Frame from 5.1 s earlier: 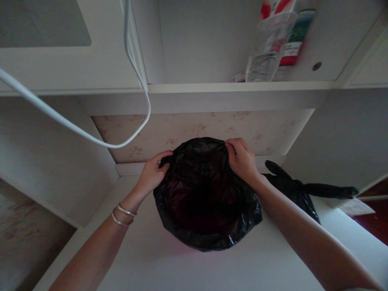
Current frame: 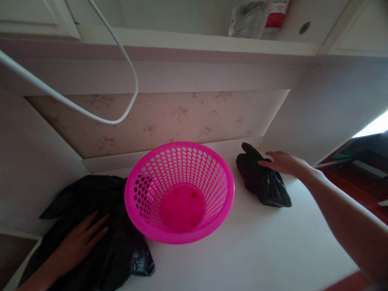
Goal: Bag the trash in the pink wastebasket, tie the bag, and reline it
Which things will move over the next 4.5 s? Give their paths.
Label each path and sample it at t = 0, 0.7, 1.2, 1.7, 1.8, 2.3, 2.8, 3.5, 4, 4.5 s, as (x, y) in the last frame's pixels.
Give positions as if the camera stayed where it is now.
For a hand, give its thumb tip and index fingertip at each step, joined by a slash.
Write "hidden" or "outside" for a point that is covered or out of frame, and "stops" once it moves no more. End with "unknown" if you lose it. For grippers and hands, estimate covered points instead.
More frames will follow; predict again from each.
empty black trash bag: (91, 233) (52, 256) stops
black bag filled with trash: (264, 179) (264, 180) (255, 169) (227, 135) (209, 136) (174, 188) (175, 191) (177, 193) (177, 194) (175, 187)
left hand: (95, 236)/(107, 231) (132, 228)/(136, 219) (156, 235)/(159, 233) (144, 243)/(151, 238) (143, 244)/(150, 240) (123, 238)/(128, 234) (176, 201)/(176, 193) (152, 195)/(154, 200) (159, 190)/(160, 192) (100, 208)/(96, 192)
right hand: (259, 162)/(265, 156) (264, 163)/(264, 169) unknown

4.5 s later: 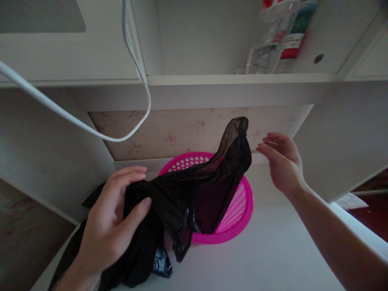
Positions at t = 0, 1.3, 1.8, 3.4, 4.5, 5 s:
black bag filled with trash: (200, 190) (211, 212) (207, 206) (202, 207) (199, 200) (200, 202)
left hand: (143, 199)/(143, 186) (158, 247)/(159, 236) (144, 220)/(148, 213) (200, 276)/(217, 271) (164, 168)/(162, 160) unknown
right hand: (261, 148)/(267, 142) (249, 217)/(244, 200) (267, 187)/(258, 186) (259, 220)/(259, 183) (226, 163)/(221, 162) unknown

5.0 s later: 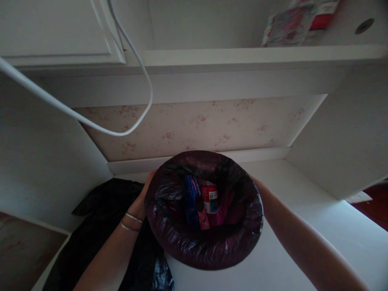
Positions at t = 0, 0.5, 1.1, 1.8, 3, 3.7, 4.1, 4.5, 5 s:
pink plastic wastebasket: (203, 208) (203, 210) (204, 212) (208, 216) (196, 209) (198, 212) (196, 215) (196, 212) (189, 222)
black bag filled with trash: (203, 209) (203, 211) (204, 213) (208, 218) (196, 209) (198, 214) (196, 217) (196, 213) (190, 224)

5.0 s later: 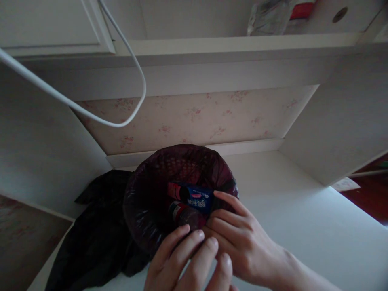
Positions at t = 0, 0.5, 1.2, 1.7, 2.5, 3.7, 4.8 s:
pink plastic wastebasket: (181, 202) (190, 202) (191, 196) (193, 198) (182, 195) (189, 198) (190, 195)
black bag filled with trash: (181, 202) (190, 203) (191, 196) (192, 197) (181, 195) (189, 199) (190, 196)
left hand: (215, 268)/(216, 256) (170, 230)/(173, 236) (200, 232)/(193, 223) (152, 240)/(168, 237) (178, 237)/(184, 219) unknown
right hand: (214, 234)/(211, 245) (226, 244)/(211, 202) (233, 208)/(223, 206) (242, 237)/(235, 220) (224, 200)/(218, 197) (232, 153)/(222, 160) (185, 148)/(180, 143)

